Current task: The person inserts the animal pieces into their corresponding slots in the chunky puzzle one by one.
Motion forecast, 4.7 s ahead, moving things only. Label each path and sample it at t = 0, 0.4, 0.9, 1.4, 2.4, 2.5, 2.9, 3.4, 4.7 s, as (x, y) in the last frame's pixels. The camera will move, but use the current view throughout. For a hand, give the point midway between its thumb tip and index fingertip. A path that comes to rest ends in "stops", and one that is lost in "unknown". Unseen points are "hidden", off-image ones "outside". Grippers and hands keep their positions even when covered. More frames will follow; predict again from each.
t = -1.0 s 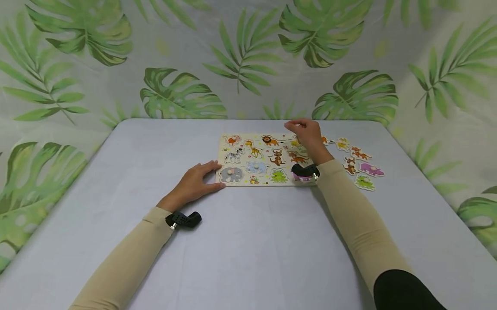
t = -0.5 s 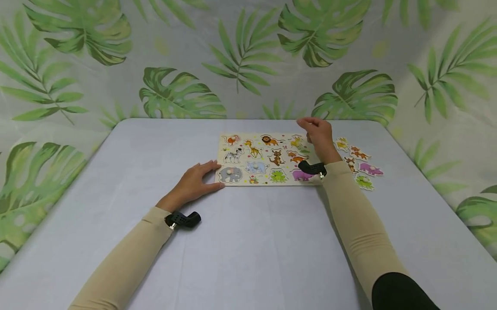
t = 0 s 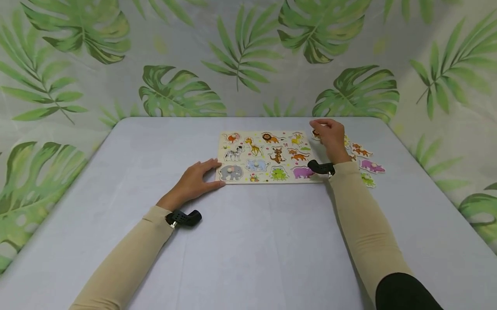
right hand: (314, 122) (324, 123) (324, 128) (324, 131) (323, 133) (323, 133) stops

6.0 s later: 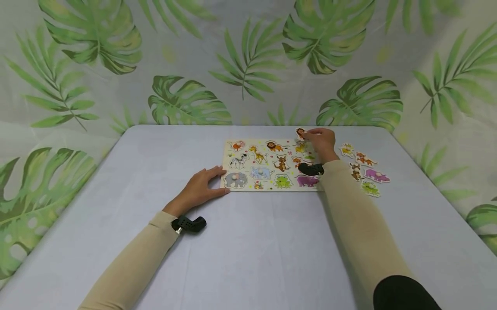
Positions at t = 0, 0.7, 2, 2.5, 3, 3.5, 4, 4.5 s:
lion puzzle piece: (303, 134) (290, 137) (276, 141) (273, 144) stops
right hand: (307, 133) (295, 137) (280, 140) (278, 143) stops

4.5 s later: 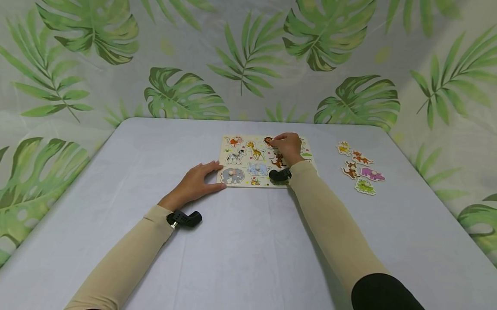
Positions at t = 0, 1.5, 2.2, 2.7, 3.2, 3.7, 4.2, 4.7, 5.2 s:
right hand: (275, 142) (275, 141) (277, 139) (279, 138) (291, 141) (309, 146) (322, 149) (336, 153) (346, 160)

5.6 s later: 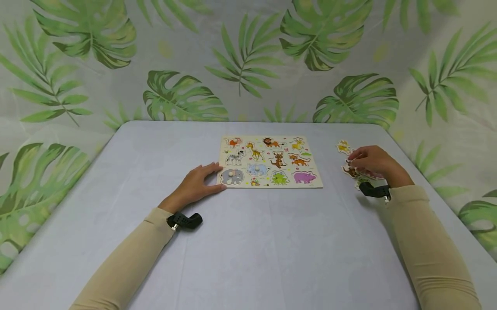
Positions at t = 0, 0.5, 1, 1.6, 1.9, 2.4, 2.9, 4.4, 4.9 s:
brown monkey puzzle piece: (351, 171) (351, 171) (351, 171) (350, 170) (350, 169) (347, 167) (345, 165) (326, 161) (305, 156)
right hand: (351, 162) (351, 164) (351, 166) (350, 165) (349, 164) (349, 163) (346, 161) (327, 157) (307, 151)

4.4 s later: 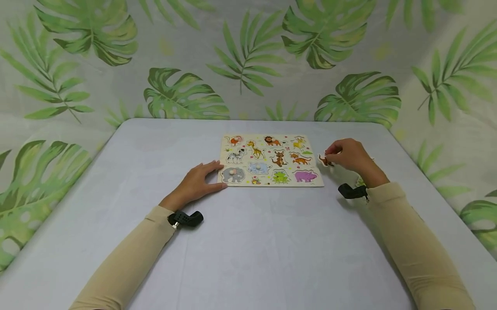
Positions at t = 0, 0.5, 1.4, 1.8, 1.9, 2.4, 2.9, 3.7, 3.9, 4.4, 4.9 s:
brown monkey puzzle piece: (327, 160) (306, 155) (286, 150) (284, 150) (284, 150) (282, 151) (281, 156) stops
right hand: (329, 156) (308, 150) (288, 145) (287, 144) (288, 145) (285, 147) (284, 150) (283, 154) stops

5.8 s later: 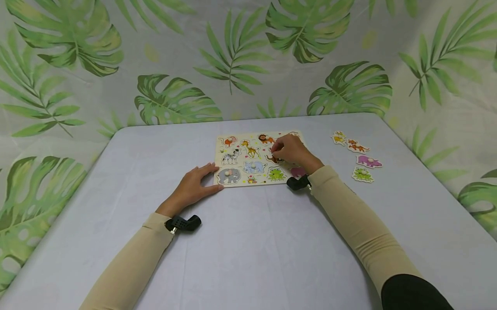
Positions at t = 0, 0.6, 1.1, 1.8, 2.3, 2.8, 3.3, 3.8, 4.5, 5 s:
right hand: (275, 153) (275, 153) (275, 153) (275, 151) (277, 147) (287, 146) (303, 150) (318, 157) (338, 168) (347, 169)

